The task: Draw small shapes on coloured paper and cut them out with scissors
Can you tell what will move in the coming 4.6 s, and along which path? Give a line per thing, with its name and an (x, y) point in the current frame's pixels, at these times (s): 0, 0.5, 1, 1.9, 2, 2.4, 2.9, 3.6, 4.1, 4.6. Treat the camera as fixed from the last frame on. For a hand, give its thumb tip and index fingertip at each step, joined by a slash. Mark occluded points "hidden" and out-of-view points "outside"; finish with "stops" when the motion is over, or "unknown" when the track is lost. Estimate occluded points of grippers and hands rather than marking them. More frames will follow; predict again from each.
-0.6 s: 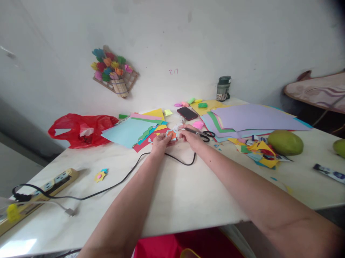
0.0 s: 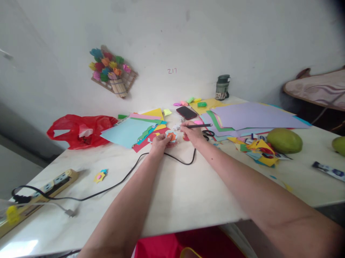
black pen: (196, 126) (192, 124) (190, 124) (190, 124) (190, 124) (190, 123) (191, 123) (193, 123) (188, 126) (191, 131)
left hand: (174, 135)/(170, 139) (172, 134)/(169, 139) (174, 135)/(169, 139) (175, 135)/(172, 137) (175, 135)/(173, 137) (175, 135)/(172, 137) (175, 135)/(173, 136) (175, 134)/(172, 137) (173, 132)/(171, 136) (174, 138)/(174, 133)
right hand: (180, 126)/(181, 127) (175, 127)/(177, 130) (174, 128)/(175, 131) (174, 129)/(175, 132) (174, 129)/(175, 132) (174, 128)/(176, 132) (175, 128)/(176, 132) (178, 126)/(178, 128) (180, 123)/(178, 125) (177, 131)/(178, 130)

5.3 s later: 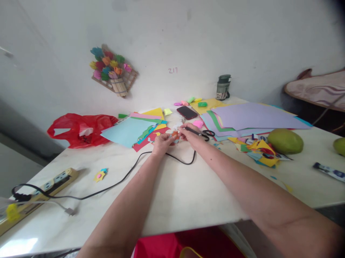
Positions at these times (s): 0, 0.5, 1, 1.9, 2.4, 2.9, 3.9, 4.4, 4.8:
left hand: (177, 136)/(175, 139) (177, 136)/(173, 133) (169, 128)/(173, 136) (180, 136)/(173, 141) (178, 136)/(175, 139) (177, 136)/(175, 139) (178, 137)/(174, 140) (179, 137)/(175, 139) (177, 134)/(172, 140)

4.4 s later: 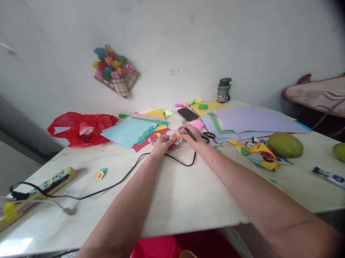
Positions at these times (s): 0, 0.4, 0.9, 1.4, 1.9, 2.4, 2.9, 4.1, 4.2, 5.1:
black pen: (191, 134) (190, 134) (189, 135) (190, 133) (200, 124) (195, 126) (193, 123) stops
left hand: (180, 138)/(175, 141) (178, 136)/(172, 141) (179, 138)/(175, 141) (177, 135)/(176, 137) stops
right hand: (176, 135)/(179, 130) (175, 132)/(179, 129) (176, 135)/(178, 131) (176, 130)/(180, 128) (183, 122)/(183, 127) (180, 128)/(180, 129) stops

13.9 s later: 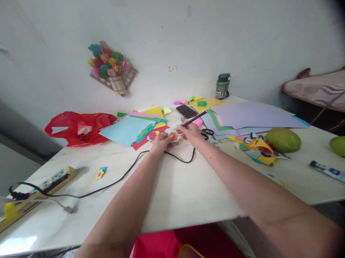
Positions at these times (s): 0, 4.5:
right hand: (177, 125)/(179, 127) (172, 130)/(173, 132)

